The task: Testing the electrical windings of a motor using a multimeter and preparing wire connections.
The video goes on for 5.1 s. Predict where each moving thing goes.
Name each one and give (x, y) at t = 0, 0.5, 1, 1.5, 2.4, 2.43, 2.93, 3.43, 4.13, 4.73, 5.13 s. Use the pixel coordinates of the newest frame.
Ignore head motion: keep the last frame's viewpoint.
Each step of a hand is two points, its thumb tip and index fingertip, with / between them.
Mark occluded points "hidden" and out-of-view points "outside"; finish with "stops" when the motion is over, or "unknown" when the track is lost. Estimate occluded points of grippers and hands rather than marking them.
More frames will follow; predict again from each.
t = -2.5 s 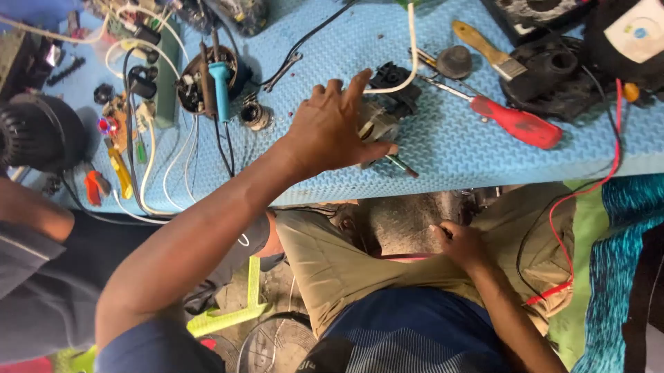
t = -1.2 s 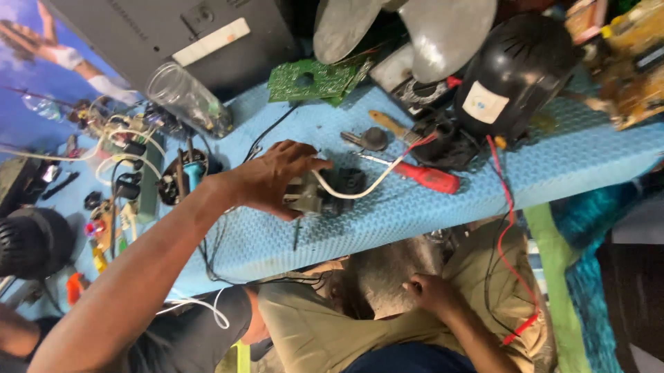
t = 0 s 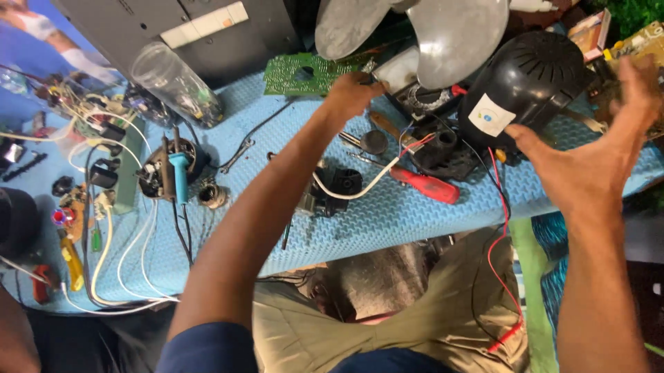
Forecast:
grey electric fan motor: (311, 193) (311, 193) (311, 193) (311, 193) (311, 193) (311, 193) (311, 193) (311, 193) (311, 193) (284, 183) (287, 181)
analog multimeter: (415, 87) (420, 89) (427, 85) (422, 90) (388, 62) (388, 62) (388, 58) (373, 72) (329, 116) stops
black motor cover with white sticker: (521, 89) (523, 87) (539, 78) (539, 75) (540, 74) (541, 73) (529, 89) stops
left hand: (386, 86)/(375, 80) (394, 76)/(377, 86) (395, 63)/(382, 74) (393, 73)/(388, 83) (363, 53)/(352, 35) (363, 52)/(353, 33) (364, 47)/(356, 26) unknown
right hand: (514, 127)/(625, 63) (501, 115)/(609, 45) (516, 108)/(624, 45) (518, 107)/(629, 45) (515, 112)/(638, 62) (516, 114)/(639, 65) (512, 201)/(552, 176) (502, 257)/(502, 246) (344, 215)/(347, 185) (306, 217)/(320, 189) (326, 236)/(326, 229)

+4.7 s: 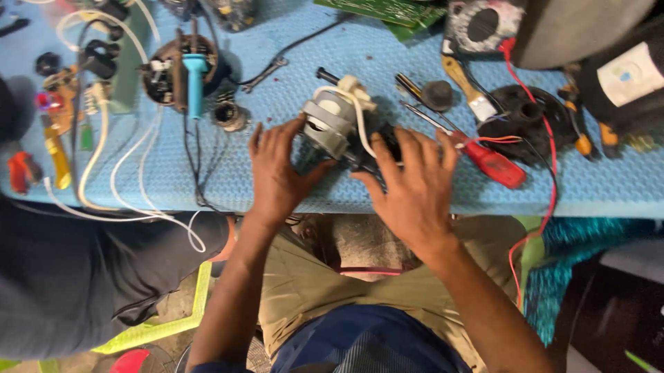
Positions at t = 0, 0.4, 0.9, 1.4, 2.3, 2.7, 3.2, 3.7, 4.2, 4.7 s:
grey electric fan motor: (332, 122) (330, 119) (329, 137) stops
white motor cable with coloured wires: (367, 145) (367, 145) (367, 145) (384, 201) (383, 198) (376, 198) (375, 200) (373, 201) (363, 207) (360, 199)
left hand: (333, 162)/(305, 121) (322, 160)/(296, 116) (388, 232)/(387, 217) (390, 228)/(395, 220) (379, 246)/(377, 224) (372, 244)/(370, 223) (368, 244)/(369, 227) (360, 256)/(370, 241) (359, 254)/(368, 239) (359, 258)/(371, 246)
right hand: (350, 169)/(375, 139) (376, 197)/(377, 190) (474, 175)/(481, 148) (413, 246)/(416, 237) (385, 255)/(388, 252) (391, 250)/(387, 245) (397, 239)/(397, 234) (402, 219)/(404, 219) (411, 315)/(410, 316) (516, 304)/(520, 294)

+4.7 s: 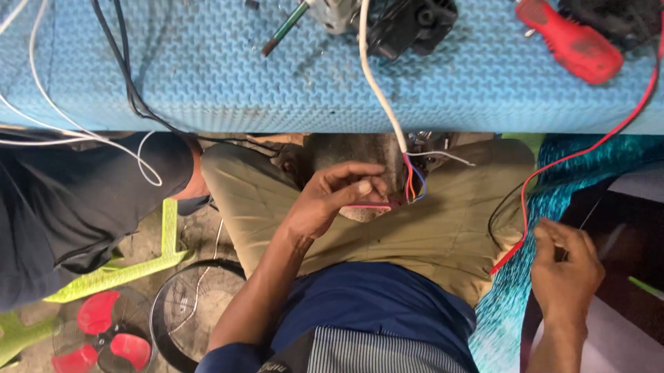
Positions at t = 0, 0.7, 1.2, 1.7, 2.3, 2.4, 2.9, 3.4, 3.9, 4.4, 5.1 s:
red test probe with lead: (506, 257) (532, 254) (467, 207) (403, 208) (395, 233) (393, 231) (470, 297) (477, 251) (498, 230) (555, 205) (602, 17)
black test lead: (496, 216) (545, 198) (536, 173) (469, 184) (454, 201) (455, 203) (440, 231) (458, 247) (461, 209) (505, 172) outside
white motor cable with coloured wires: (388, 112) (388, 112) (388, 112) (388, 112) (388, 112) (388, 112) (388, 112) (388, 112) (388, 112) (365, 78) outside
left hand: (370, 187)/(383, 172) (415, 224)/(422, 208) (446, 224)/(456, 205) (409, 215)/(408, 207) (414, 217)/(418, 210) (415, 215)/(420, 212) (403, 226)/(416, 220) (424, 263)/(448, 251) (445, 231)/(435, 183) (456, 148)/(462, 135) outside
right hand: (534, 232)/(541, 221) (528, 217)/(533, 211) (499, 196)/(505, 190) (405, 240)/(421, 229) (409, 247)/(394, 242) (409, 241)/(392, 238) (459, 250)/(457, 236) (467, 237)/(452, 209) (481, 215)/(479, 190) (521, 183)/(500, 164) outside

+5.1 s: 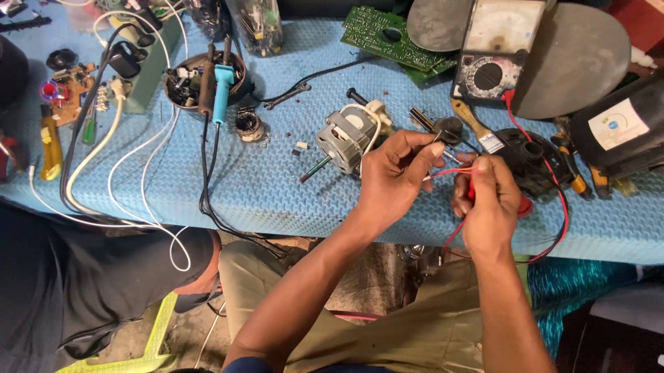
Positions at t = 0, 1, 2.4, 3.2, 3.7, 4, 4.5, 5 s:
grey electric fan motor: (351, 137) (351, 137) (352, 121) (340, 102) stops
red test probe with lead: (472, 186) hidden (421, 146) (474, 115) (468, 136) (454, 149) stops
black test lead: (456, 157) (396, 143) (395, 135) (436, 99) (441, 113) (431, 132) (417, 135) (412, 134)
white motor cable with coloured wires: (371, 145) (362, 151) (396, 187) (396, 187) (383, 166) stops
left hand: (437, 149)/(436, 142) (432, 166)/(435, 161) (375, 140)/(334, 102) (396, 156)/(399, 134) (401, 139)/(403, 130) (392, 137)/(393, 129) stops
right hand: (480, 161)/(460, 159) (402, 169)/(393, 142) (398, 176)/(392, 138) (455, 111)/(446, 111) (455, 126)/(446, 126) (434, 144)/(432, 143) (432, 147)/(425, 147) (428, 148)/(426, 148)

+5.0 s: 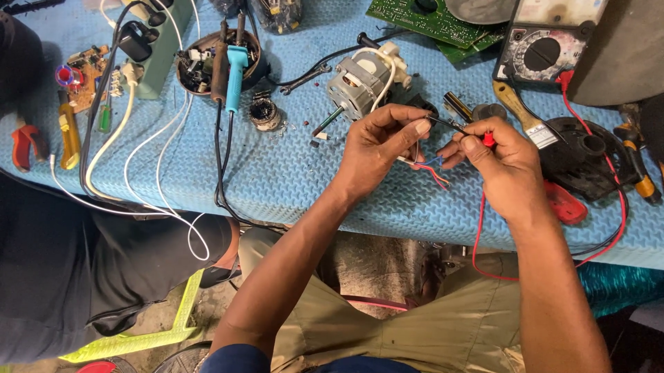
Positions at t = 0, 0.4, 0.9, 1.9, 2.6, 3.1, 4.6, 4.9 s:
red test probe with lead: (489, 140) (486, 141) (523, 142) (466, 177) (483, 176) (490, 167) (467, 148) (466, 148)
black test lead: (446, 123) (445, 124) (449, 122) (449, 126) (454, 126) (458, 127) (471, 134) (469, 133)
white motor cable with coloured wires: (405, 160) (405, 160) (406, 165) (409, 166) (407, 166) (407, 168) (415, 175) (414, 175)
left hand: (423, 127)/(427, 119) (422, 124)/(426, 119) (422, 125)/(420, 127) (418, 123)/(418, 128) (416, 122)/(419, 120) (419, 126)/(423, 125) (445, 139)/(452, 134) (447, 140)/(453, 136)
right hand: (463, 139)/(461, 139) (461, 139)/(458, 139) (509, 133)/(504, 103) (462, 174)/(462, 167) (471, 166)/(454, 159) (480, 160)/(466, 151) (468, 150)/(466, 145) (471, 150)/(465, 148)

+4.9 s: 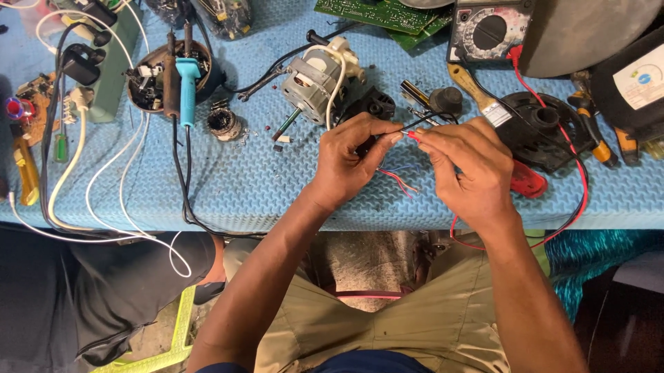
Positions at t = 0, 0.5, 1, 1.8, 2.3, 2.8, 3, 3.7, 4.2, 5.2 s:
red test probe with lead: (417, 137) (416, 141) (433, 143) (427, 142) (416, 138) (415, 137) (418, 136) (414, 138) (433, 149) (435, 149)
black test lead: (419, 121) (420, 125) (422, 121) (415, 121) (411, 126) (420, 131) (421, 129) (416, 132) (413, 134) (415, 138)
right hand: (423, 139)/(416, 137) (417, 143)/(413, 137) (527, 8)/outside (488, 27)/(496, 4) (424, 135)/(420, 109) (417, 131)/(416, 124) (424, 125)/(420, 123) (413, 133)/(414, 129) (414, 135)/(413, 130) (415, 138)/(415, 133)

